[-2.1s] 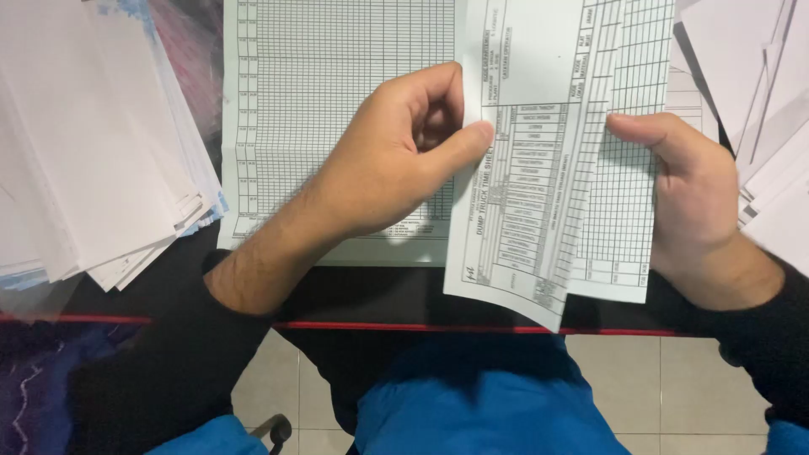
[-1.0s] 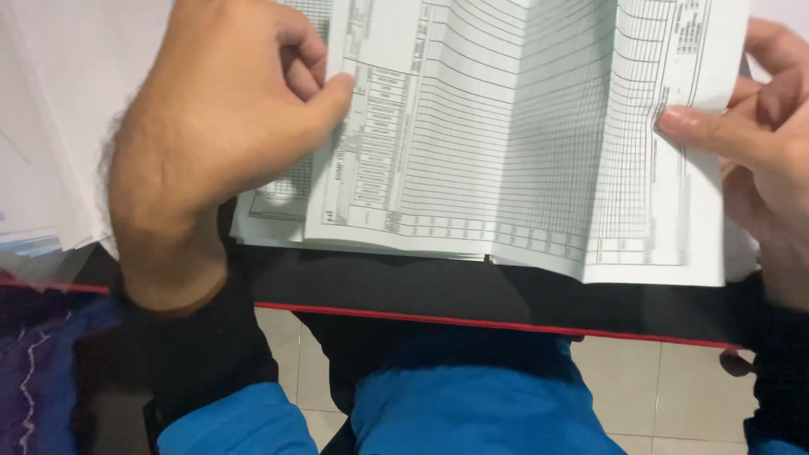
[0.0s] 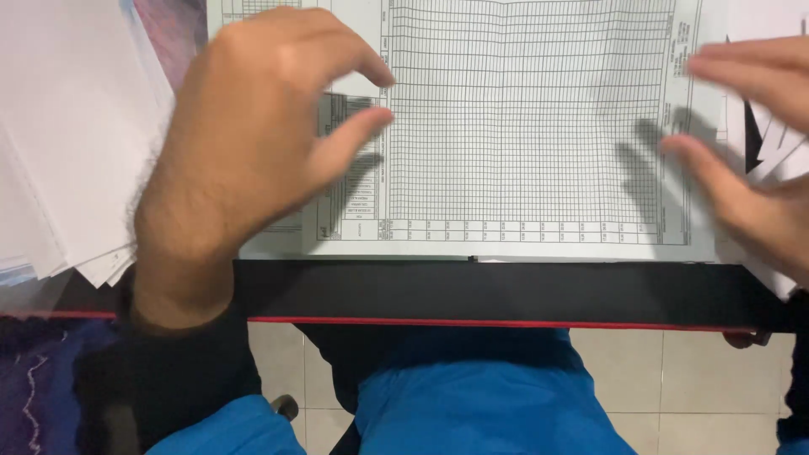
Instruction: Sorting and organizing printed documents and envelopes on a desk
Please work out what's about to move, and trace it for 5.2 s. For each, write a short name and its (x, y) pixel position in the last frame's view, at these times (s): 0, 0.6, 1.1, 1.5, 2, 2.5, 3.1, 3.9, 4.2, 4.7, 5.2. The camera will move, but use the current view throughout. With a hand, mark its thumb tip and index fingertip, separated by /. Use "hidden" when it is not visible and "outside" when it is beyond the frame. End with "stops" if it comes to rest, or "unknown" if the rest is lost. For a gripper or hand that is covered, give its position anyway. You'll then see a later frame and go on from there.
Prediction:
pale green grid form sheet: (506, 114) (508, 109) (501, 107) (499, 113) (519, 122) (499, 117) (489, 119) (500, 120) (506, 118) (505, 116) (496, 132)
left hand: (386, 115)/(376, 81) (404, 185)/(421, 65) (394, 243)/(413, 55) (421, 258)/(426, 57) (458, 243)/(497, 66) (399, 251)/(422, 29) (400, 259)/(418, 30) (479, 213)/(471, 37) (482, 212)/(475, 34) (484, 179)/(455, 18) (479, 189)/(485, 50)
right hand: (668, 143)/(689, 68) (603, 179)/(602, 85) (596, 254)/(592, 60) (591, 260)/(563, 37) (594, 264)/(559, 40) (518, 243)/(480, 47) (477, 245)/(447, 50) (497, 205)/(494, 51) (522, 189)/(534, 51) (519, 193)/(536, 68) (490, 167)/(497, 60)

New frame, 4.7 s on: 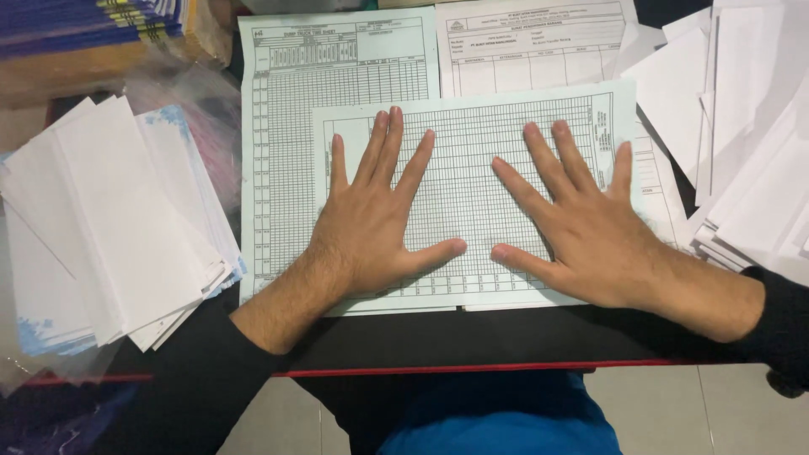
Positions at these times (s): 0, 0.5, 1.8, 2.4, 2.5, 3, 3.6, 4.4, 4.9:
pale green grid form sheet: (474, 196) (469, 203) (477, 199) (505, 196) (508, 194) (445, 171) (367, 144) (359, 163) (353, 170)
left hand: (466, 244)/(430, 130) (463, 252)/(454, 150) (431, 210)/(388, 129) (383, 183)/(328, 113) (357, 177)/(299, 115) (183, 61)/(162, 91) (347, 307)/(337, 278) (360, 309)/(342, 275) (365, 313)/(342, 275)
right hand: (495, 253)/(496, 158) (469, 235)/(464, 156) (577, 173)/(587, 101) (518, 125)/(535, 124) (530, 123)/(530, 123) (510, 172)/(496, 143) (450, 187)/(447, 159) (467, 166)/(465, 105) (434, 186)/(414, 125)

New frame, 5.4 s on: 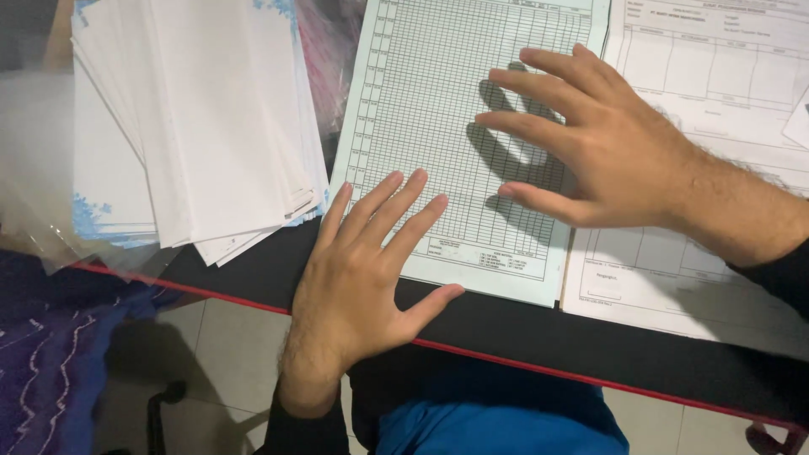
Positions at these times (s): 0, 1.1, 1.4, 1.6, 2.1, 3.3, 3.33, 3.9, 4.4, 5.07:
white envelope with patterned seal strip: hidden hidden hidden hidden hidden outside outside outside outside (763, 217)
left hand: (462, 286)/(447, 197) (450, 267)/(444, 201) (453, 274)/(460, 230) (457, 279)/(464, 236) (408, 256)/(450, 159) (509, 103)/(494, 17) (512, 97)/(491, 19) (741, 221)/(779, 139) outside (665, 195)/(693, 146)
right hand: (506, 195)/(484, 118) (510, 210)/(494, 32) (507, 219)/(456, 54) (486, 224)/(450, 45) (478, 229)/(457, 39) outside outside outside outside outside

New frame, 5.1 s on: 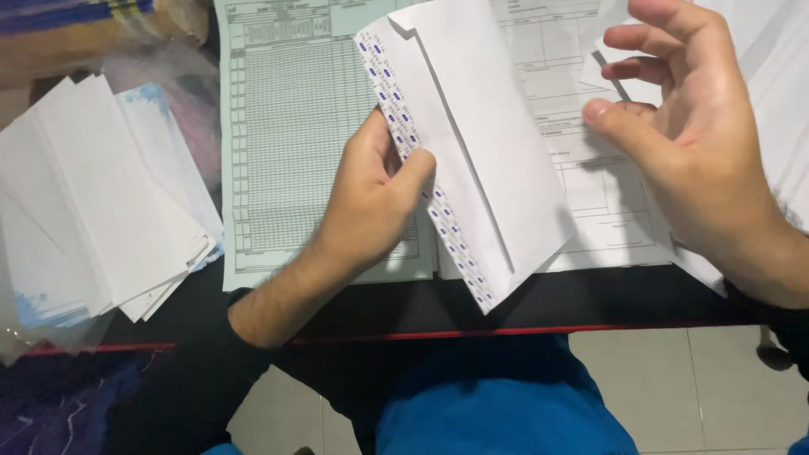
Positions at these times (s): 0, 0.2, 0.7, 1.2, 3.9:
white envelope with patterned seal strip: (468, 152) (475, 154) (468, 142) (591, 125) (122, 187)
white sheet with four printed slips: hidden hidden hidden (456, 151) (388, 179)
left hand: (433, 154)/(444, 111) (406, 155)/(348, 54) (438, 173)/(431, 174) (412, 157)/(403, 182) (352, 265)/(318, 191)
right hand: (589, 114)/(626, 25) (535, 121)/(515, 84) (537, 122)/(519, 156) (619, 152)/(610, 159) (530, 167)/(522, 136)

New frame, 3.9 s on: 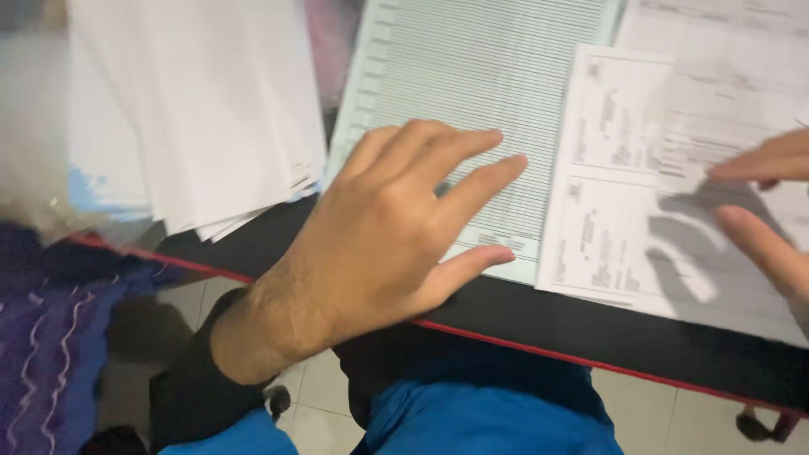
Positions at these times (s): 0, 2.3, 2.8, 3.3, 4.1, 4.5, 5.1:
white sheet with four printed slips: (619, 177) (631, 208) (591, 182) (567, 149) (577, 141) stops
left hand: (507, 259)/(515, 164) (644, 99)/(645, 50) (543, 81)/(542, 37) (587, 132)/(640, 42) (615, 282)/(661, 225) (610, 277)/(603, 284) (580, 296)/(602, 286)

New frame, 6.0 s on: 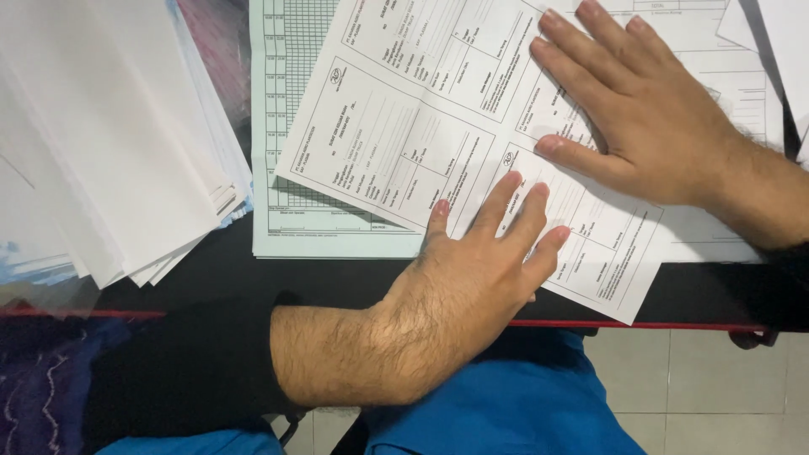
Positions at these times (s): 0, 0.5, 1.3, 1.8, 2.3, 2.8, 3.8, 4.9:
white sheet with four printed slips: (506, 129) (505, 131) (491, 132) (504, 127) (511, 126) (513, 126) (518, 125) (529, 117)
left hand: (489, 279)/(559, 227) (452, 249)/(392, 179) (431, 267)/(388, 191) (423, 262)/(387, 181) (466, 98)/(475, 6) (484, 113)/(485, 2) (501, 136)/outside (428, 50)/outside
right hand: (545, 151)/(532, 46) (542, 144)/(540, 47) (448, 160)/(411, 98) (467, 111)/outside (463, 137)/outside (496, 208)/(518, 60) (597, 303)/(640, 156) (621, 320)/(631, 268)

